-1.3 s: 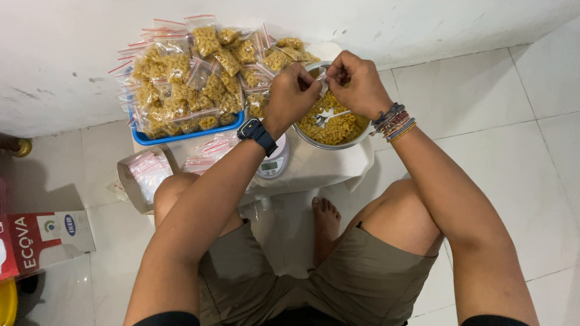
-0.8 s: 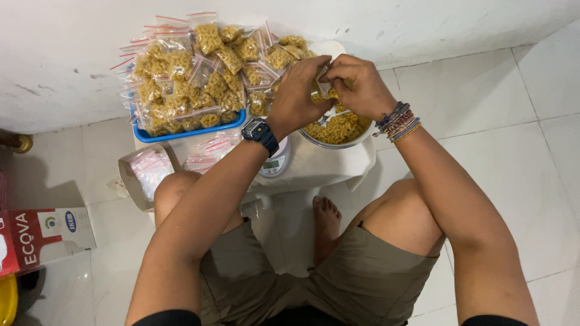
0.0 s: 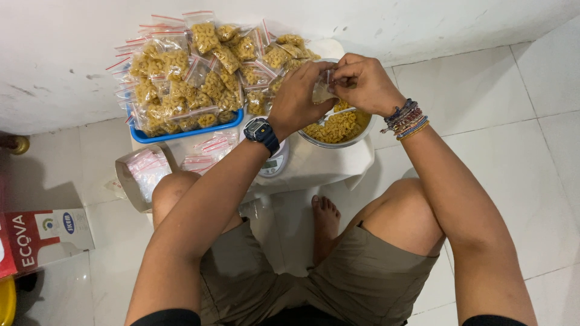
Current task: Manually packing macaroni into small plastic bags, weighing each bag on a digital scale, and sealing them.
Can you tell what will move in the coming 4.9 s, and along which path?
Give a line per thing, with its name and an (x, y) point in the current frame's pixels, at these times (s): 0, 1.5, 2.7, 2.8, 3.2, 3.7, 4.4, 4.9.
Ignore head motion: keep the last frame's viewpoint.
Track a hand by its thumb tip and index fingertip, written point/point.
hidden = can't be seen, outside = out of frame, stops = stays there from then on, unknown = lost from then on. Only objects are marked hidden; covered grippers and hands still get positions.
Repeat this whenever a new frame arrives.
small clear zip bag: (323, 87) (319, 80) (317, 82) (318, 83) (321, 97) (319, 101) (322, 93) (321, 94)
metal spoon: (341, 111) (350, 85) (353, 100) (356, 99) (363, 85) (349, 84) (344, 109) (341, 122)
left hand: (332, 101)/(333, 65) (331, 91)/(319, 65) (328, 92)/(318, 66) (327, 94)/(319, 68) (329, 105)/(323, 84) (331, 109)/(324, 93) (329, 104)/(321, 81) (331, 102)/(323, 80)
right hand: (333, 90)/(332, 88) (366, 94)/(368, 90) (360, 99)/(359, 98) (369, 93)/(368, 96) (388, 75)/(388, 79) (366, 78)/(368, 80) (362, 94)/(360, 85) (348, 114)/(352, 116)

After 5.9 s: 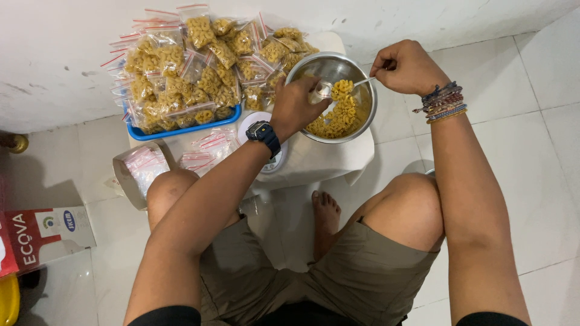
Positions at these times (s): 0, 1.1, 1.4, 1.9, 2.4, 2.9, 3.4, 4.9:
metal spoon: (362, 82) (357, 82) (349, 95) (336, 117) (349, 102) (357, 81) (345, 67) (348, 102)
left hand: (327, 102)/(321, 83) (327, 101)/(318, 78) (325, 97)/(316, 76) (325, 95)/(315, 75) (324, 97)/(312, 75) (326, 109)/(321, 87) (325, 104)/(316, 84) (323, 97)/(311, 75)
right hand: (383, 75)/(375, 76) (373, 78)/(370, 77) (355, 98)/(351, 96) (342, 110)/(348, 114) (357, 94)/(353, 93) (375, 77)/(369, 77) (362, 62)/(358, 61) (356, 98)/(356, 98)

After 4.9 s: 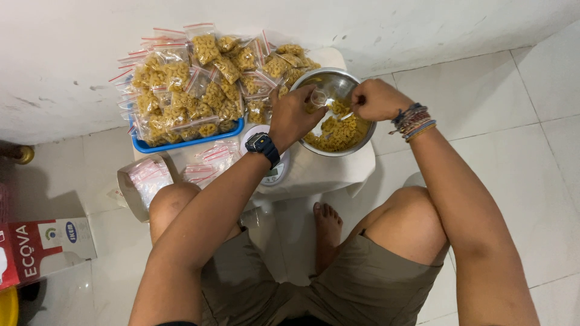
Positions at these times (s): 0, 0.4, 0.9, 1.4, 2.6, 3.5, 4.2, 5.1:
small clear zip bag: (315, 101) (322, 108) (322, 112) (318, 105) (316, 94) (322, 102) (305, 105) (267, 144)
metal spoon: (349, 114) (363, 100) (349, 98) (357, 83) (339, 127) stops
left hand: (324, 108)/(313, 87) (328, 115)/(318, 98) (328, 119)/(319, 100) (326, 114)/(318, 94) (327, 98)/(315, 86) (327, 112)/(325, 90) (319, 94)/(303, 64) (302, 82)/(289, 65)
right hand: (356, 110)/(356, 109) (377, 89)/(380, 96) (359, 96)/(361, 97) (379, 84)/(377, 83) (328, 110)/(330, 106) (334, 92)/(334, 85) (318, 90)/(327, 87) (278, 124)/(277, 130)

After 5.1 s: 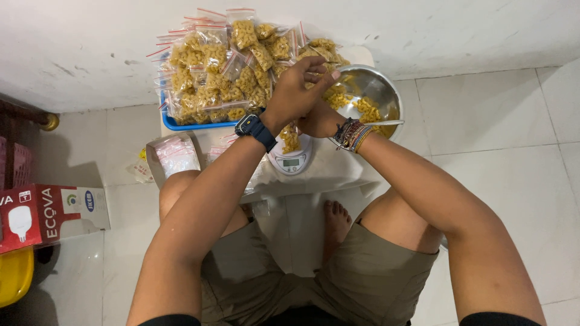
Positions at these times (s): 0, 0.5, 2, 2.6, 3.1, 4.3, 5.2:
left hand: (336, 78)/(323, 61) (339, 82)/(328, 69) (350, 122)/(347, 84) (350, 122)/(346, 83) (349, 122)/(347, 83) (278, 108)/(281, 102) (281, 115)/(279, 109)
right hand: (301, 118)/(299, 125) (297, 124)/(302, 129) (347, 151)/(352, 153) (351, 163)/(352, 163) (328, 120)/(325, 119) (318, 107)/(304, 95) (318, 106)/(306, 96)

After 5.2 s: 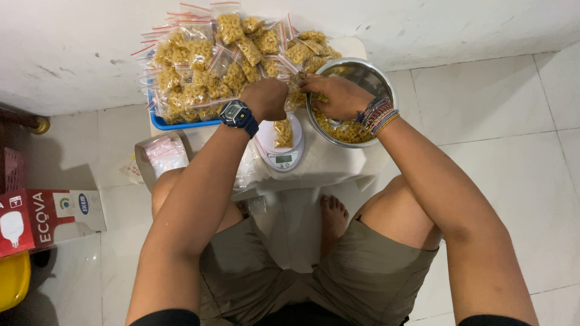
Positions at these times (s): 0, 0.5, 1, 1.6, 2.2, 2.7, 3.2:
small clear zip bag: (283, 130) (306, 108) (332, 103) (347, 87) (353, 81) stops
left hand: (278, 112)/(276, 106) (295, 105)/(297, 102) (318, 104)/(324, 89) (354, 99)/(346, 71) (348, 92)/(342, 72) stops
right hand: (315, 102)/(303, 92) (316, 97)/(315, 94) (333, 96)/(327, 88) (348, 83)/(350, 80) (364, 67)/(361, 70) (350, 119)/(355, 120) (347, 112)/(348, 114)

